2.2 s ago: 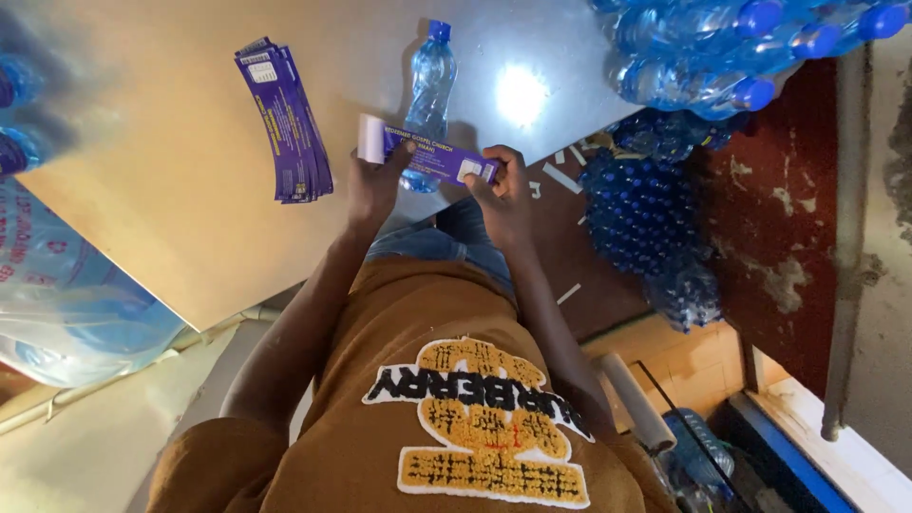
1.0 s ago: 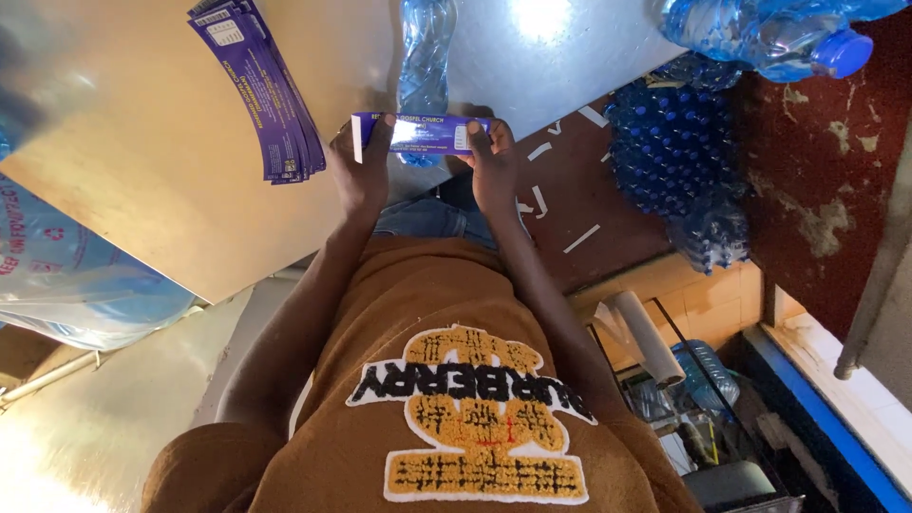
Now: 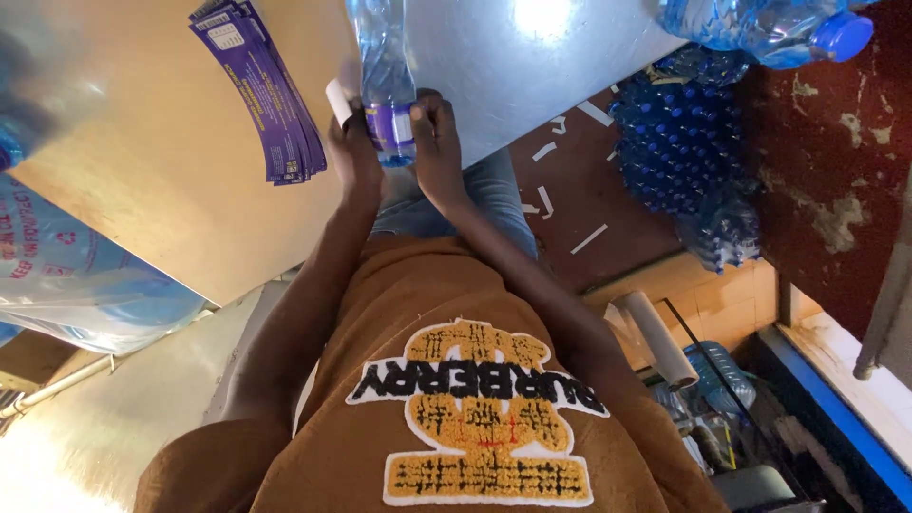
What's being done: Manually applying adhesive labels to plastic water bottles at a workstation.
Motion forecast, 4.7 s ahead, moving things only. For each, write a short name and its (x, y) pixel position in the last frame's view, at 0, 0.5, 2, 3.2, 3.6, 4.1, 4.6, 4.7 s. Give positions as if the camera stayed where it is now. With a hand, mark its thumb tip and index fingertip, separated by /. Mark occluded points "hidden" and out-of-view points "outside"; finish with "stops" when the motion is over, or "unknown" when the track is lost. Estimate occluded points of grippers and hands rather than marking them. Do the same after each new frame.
clear blue water bottle: (385, 71) (376, 81) (479, 232) outside outside hidden hidden hidden
purple adhesive label: (382, 124) (371, 134) (439, 262) hidden hidden hidden hidden hidden
purple adhesive label: hidden hidden hidden hidden (281, 104) (251, 145) (383, 186) (407, 167)
left hand: (359, 107)/(374, 120) (357, 114)/(360, 115) (425, 231)/(429, 190) (38, 98)/outside (54, 123)/(12, 162) (152, 82)/(163, 59) (400, 93)/(425, 82) (412, 91)/(429, 81)
right hand: (419, 112)/(415, 118) (405, 143)/(398, 91) (537, 169)/(514, 144) (345, 144)/(350, 86) (260, 42)/(239, 7) (260, 80)/(234, 98) (416, 124)/(395, 122) (451, 123)/(432, 101)

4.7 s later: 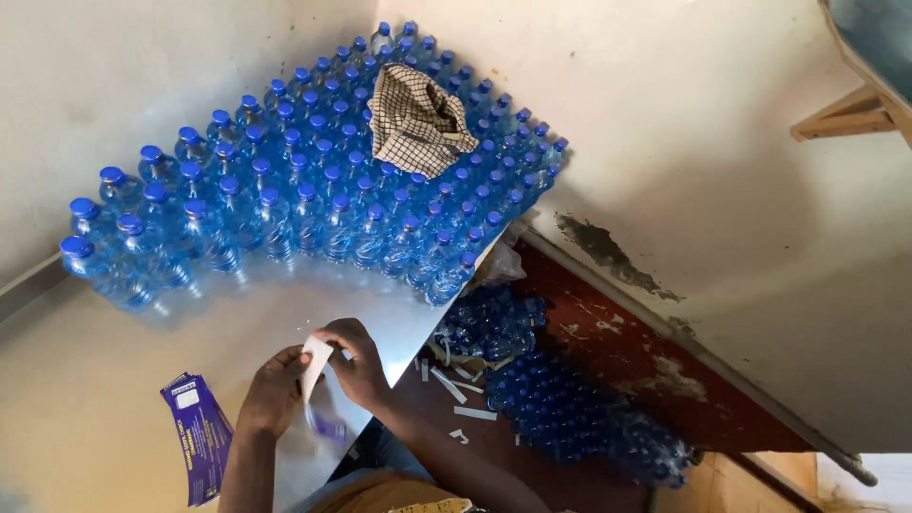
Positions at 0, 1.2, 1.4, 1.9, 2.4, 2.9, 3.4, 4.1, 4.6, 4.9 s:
purple adhesive label: (314, 395) (332, 365) (340, 356) (339, 359) (259, 322) (376, 386) (411, 393) (648, 306) (418, 327) (348, 305)
clear blue water bottle: hidden hidden hidden hidden hidden hidden hidden hidden (298, 300) (323, 360)
left hand: (307, 354)/(316, 349) (323, 355)/(326, 352) (343, 358)/(347, 360) (332, 354)/(334, 359) (249, 324)/(242, 314) (384, 363)/(382, 355) (395, 357)/(391, 362) (319, 287)/(280, 270) (315, 291)/(294, 295) (329, 361)/(306, 360)
right hand: (330, 342)/(316, 331) (350, 352)/(343, 351) (354, 345)/(344, 349) (349, 349)/(354, 333) (441, 415)/(438, 409) (386, 363)/(382, 363) (418, 368)/(415, 364) (629, 347)/(632, 335) (444, 354)/(453, 338) (397, 321)/(403, 308)

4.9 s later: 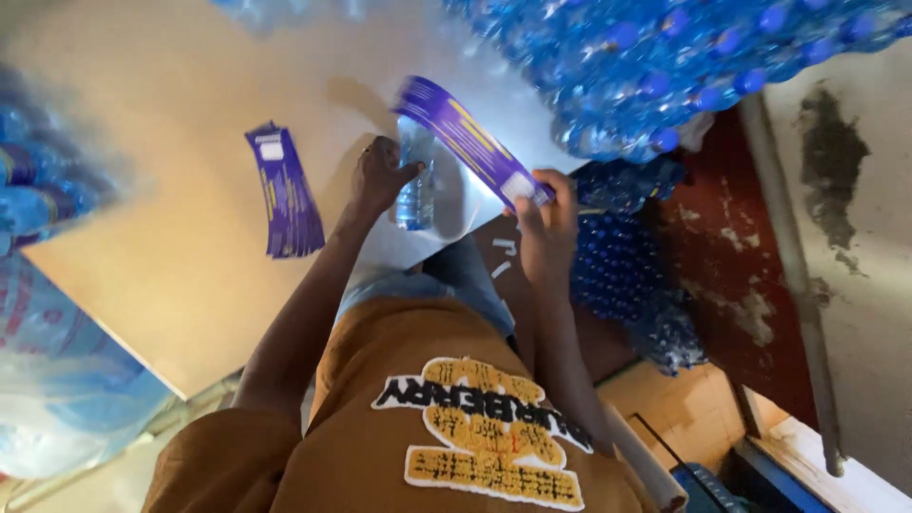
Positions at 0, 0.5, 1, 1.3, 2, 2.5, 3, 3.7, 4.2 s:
purple adhesive label: (467, 140) (401, 202) (400, 203) (398, 201) (395, 202) (373, 213) (363, 218) (380, 217) (420, 263)
clear blue water bottle: (415, 164) (404, 152) (404, 152) (404, 152) (397, 161) (374, 175) (380, 176) (413, 161) (450, 211)
left hand: (421, 168)/(397, 153) (390, 186)/(383, 200) (386, 183)/(385, 196) (385, 181)/(383, 194) (372, 185)/(375, 194) (363, 209)/(370, 208) (355, 206)/(347, 204) (405, 217)/(364, 198) (409, 231)/(399, 229)
right hand: (519, 197)/(533, 173) (445, 206)/(455, 209) (448, 195)/(447, 206) (449, 192)/(450, 205) (425, 188)/(422, 200) (401, 188)/(391, 197) (380, 167)/(387, 161) (473, 128)/(408, 128) (509, 158)/(444, 165)

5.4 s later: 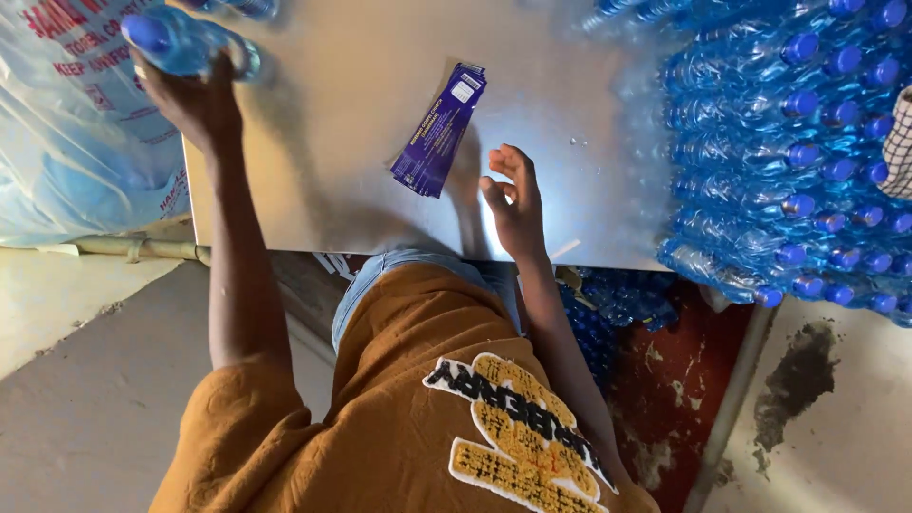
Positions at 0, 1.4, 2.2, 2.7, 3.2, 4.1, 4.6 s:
clear blue water bottle: (192, 46) (139, 26) hidden hidden hidden hidden hidden
purple adhesive label: hidden (431, 138) (581, 183) (590, 214) (578, 234) (586, 270) (612, 299)
left hand: (226, 54)/(140, 29) (424, 89)/(419, 79) (582, 182)/(583, 162) (613, 243)/(611, 235) (605, 250)/(608, 248) (604, 262)/(614, 256) (601, 238)/(589, 239)
right hand: (484, 179)/(499, 147) (470, 92)/(458, 76) (602, 206)/(597, 191) (620, 255)/(627, 233) (624, 260)/(624, 234) (596, 289)/(602, 268) (638, 340)/(649, 338)

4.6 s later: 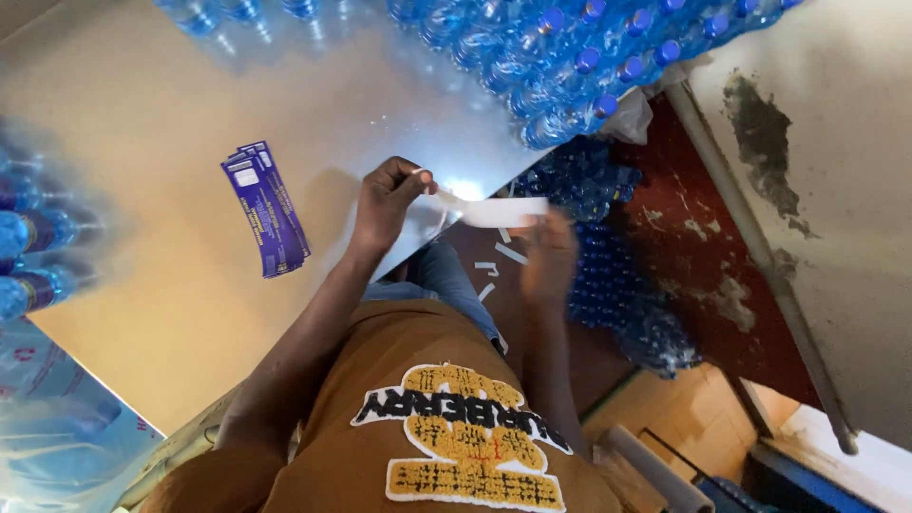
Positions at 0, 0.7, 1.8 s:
purple adhesive label: (484, 212) (718, 209) (409, 194)
left hand: (429, 175)/(423, 183) (517, 199)/(516, 187) (441, 223)/(409, 196)
right hand: (535, 226)/(546, 217) (697, 290)/(700, 283) (451, 209)/(465, 189)

